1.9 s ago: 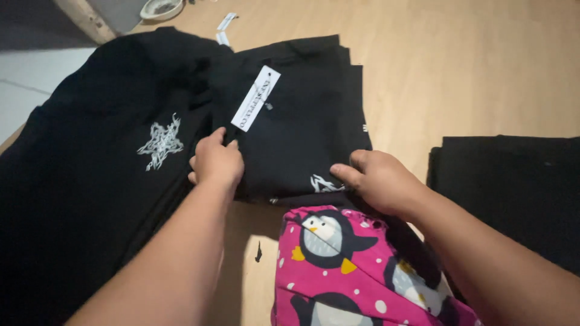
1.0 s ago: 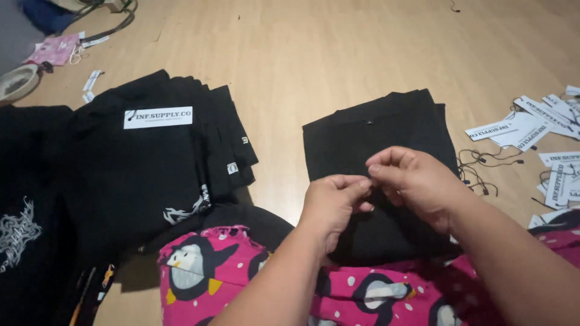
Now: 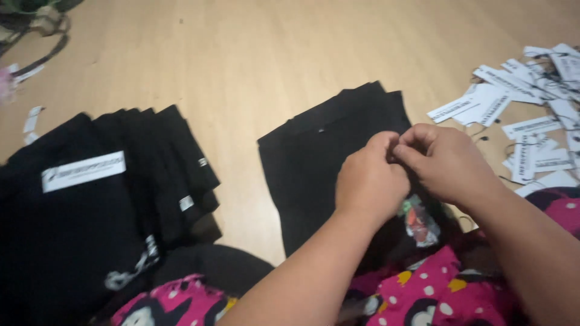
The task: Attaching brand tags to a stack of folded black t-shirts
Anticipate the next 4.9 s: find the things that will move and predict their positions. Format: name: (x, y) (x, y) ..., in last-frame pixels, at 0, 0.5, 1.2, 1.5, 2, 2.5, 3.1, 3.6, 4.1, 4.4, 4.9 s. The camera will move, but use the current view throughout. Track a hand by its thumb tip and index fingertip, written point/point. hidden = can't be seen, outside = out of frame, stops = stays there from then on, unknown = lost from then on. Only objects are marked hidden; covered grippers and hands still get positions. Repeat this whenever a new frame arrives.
white brand hang tag with black string: (524, 158) (522, 157) (521, 156) (452, 146) (354, 162) (334, 167) (342, 197) (350, 217) (346, 211) (344, 207) (340, 201)
left hand: (396, 163)/(402, 145) (427, 205)/(438, 191) (450, 190)/(451, 181) (454, 150)/(453, 159) (350, 148)/(352, 159) (305, 182)/(313, 189) (265, 156)/(278, 159) (263, 164)/(281, 166) (320, 166)/(333, 165) (330, 165)/(347, 168) (334, 136)/(333, 116)
right hand: (398, 148)/(400, 158) (504, 139)/(500, 139) (517, 195)/(531, 190) (471, 167)/(458, 153) (372, 175)/(371, 176) (359, 177)/(363, 167) (371, 184)/(364, 173) (378, 188)/(369, 185) (322, 184)/(323, 161) (336, 176)/(338, 165) (394, 112)/(402, 121)

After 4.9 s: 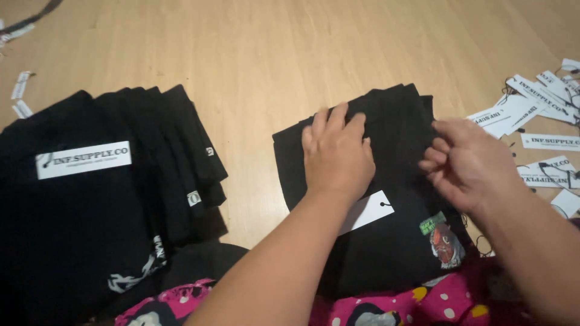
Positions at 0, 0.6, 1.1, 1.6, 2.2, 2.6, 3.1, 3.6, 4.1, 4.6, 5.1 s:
white brand hang tag with black string: (364, 213) (398, 221) (407, 220) (407, 220) (406, 220) (406, 222) (405, 220) (402, 223) (405, 227) (405, 225) (399, 233)
left hand: (363, 142)/(362, 119) (359, 124)/(356, 122) (383, 115)/(371, 117) (389, 135)/(364, 120) (383, 130)/(365, 119) (383, 144)/(364, 123) (371, 139)/(355, 122) (355, 152)/(343, 141) (360, 137)/(352, 124) (359, 138)/(353, 132) (347, 133)/(331, 126)
right hand: (431, 122)/(441, 134) (382, 116)/(376, 119) (395, 116)/(387, 117) (392, 128)/(389, 132) (397, 128)/(394, 128) (398, 128)/(395, 129) (391, 132)/(387, 134) (377, 127)/(372, 126) (383, 129)/(377, 132) (382, 127)/(378, 127) (367, 128)/(361, 128)

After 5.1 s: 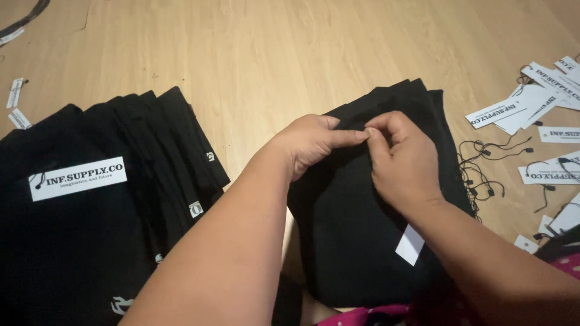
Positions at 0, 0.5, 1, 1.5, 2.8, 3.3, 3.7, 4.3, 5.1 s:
white brand hang tag with black string: (412, 241) (418, 236) (429, 242) (428, 240) (427, 231) stops
left hand: (354, 136)/(335, 127) (364, 143)/(353, 140) (358, 139)/(348, 139) (364, 138)/(347, 136) (350, 128)/(339, 126) (358, 132)/(345, 129) (349, 130)/(337, 126) (358, 129)/(347, 140) (357, 132)/(329, 143)
right hand: (375, 131)/(368, 130) (381, 126)/(374, 130) (379, 127)/(374, 130) (378, 129)/(373, 132) (372, 120)/(362, 121) (373, 119)/(362, 122) (370, 120)/(360, 123) (367, 124)/(362, 131) (363, 128)/(360, 133)

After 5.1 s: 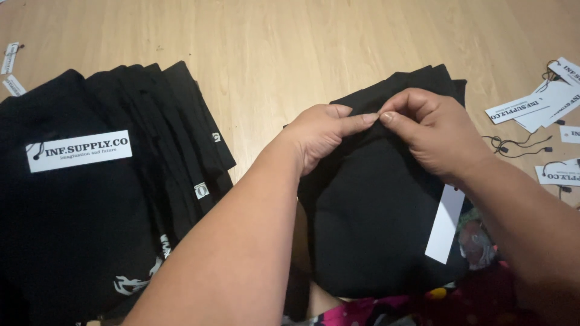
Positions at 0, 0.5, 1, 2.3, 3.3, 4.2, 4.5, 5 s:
white brand hang tag with black string: (445, 223) (443, 224) (444, 230) (455, 247) (450, 250) (456, 245) (453, 246) (450, 246)
left hand: (378, 118)/(347, 129) (369, 116)/(360, 119) (365, 132)/(369, 115) (392, 136)/(394, 147) (391, 138)/(390, 150) (391, 139)/(389, 137) (394, 138)/(398, 142) (389, 136)/(393, 136)
right hand: (383, 114)/(379, 120) (384, 107)/(379, 103) (388, 121)/(385, 126) (420, 142)/(418, 144) (410, 134)/(405, 137) (409, 136)/(403, 136) (410, 135)/(406, 136) (398, 134)/(394, 134)

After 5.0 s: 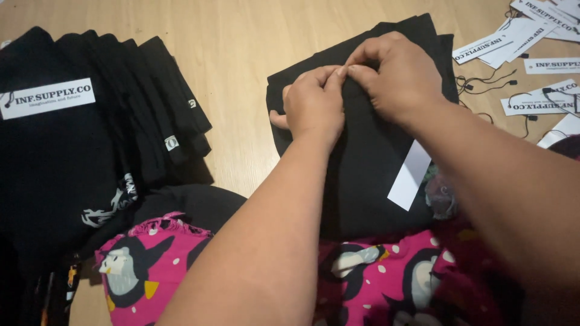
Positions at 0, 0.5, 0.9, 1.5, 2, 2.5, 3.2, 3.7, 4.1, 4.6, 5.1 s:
left hand: (339, 68)/(347, 73) (339, 69)/(348, 76) (337, 68)/(345, 75) (339, 72)/(349, 77) (339, 63)/(345, 95) (342, 77)/(345, 89) (323, 77)/(337, 74) (353, 71)/(351, 76) (343, 74)/(348, 80) (341, 69)/(348, 80) (344, 67)/(349, 74)
right hand: (352, 69)/(348, 71) (350, 70)/(348, 73) (351, 72)/(350, 71) (358, 66)/(354, 70) (357, 72)/(352, 67) (361, 68)/(358, 72) (367, 73)/(362, 73) (362, 70)/(361, 72) (364, 71)/(363, 73) (363, 65)/(358, 66) (358, 68)/(352, 67)

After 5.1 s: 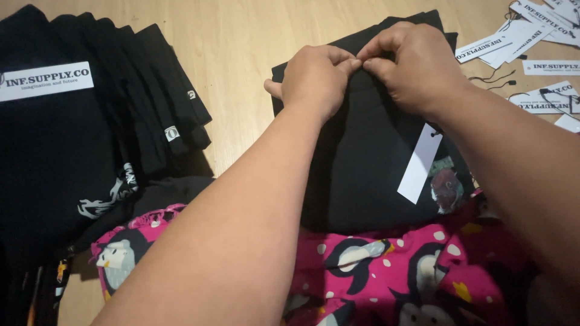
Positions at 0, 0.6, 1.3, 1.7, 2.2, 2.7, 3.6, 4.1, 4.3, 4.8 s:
left hand: (355, 60)/(358, 68) (355, 59)/(356, 67) (355, 59)/(359, 66) (353, 57)/(358, 66) (351, 47)/(356, 66) (353, 61)/(356, 68) (352, 67)/(357, 68) (358, 71)/(358, 66) (352, 66)/(356, 68) (353, 57)/(355, 62)
right hand: (368, 61)/(361, 60) (372, 56)/(369, 44) (367, 56)/(369, 43) (366, 56)/(372, 39) (360, 60)/(366, 44) (361, 62)/(359, 50) (368, 63)/(360, 51) (369, 72)/(364, 71) (365, 76)/(364, 73) (366, 64)/(362, 69)

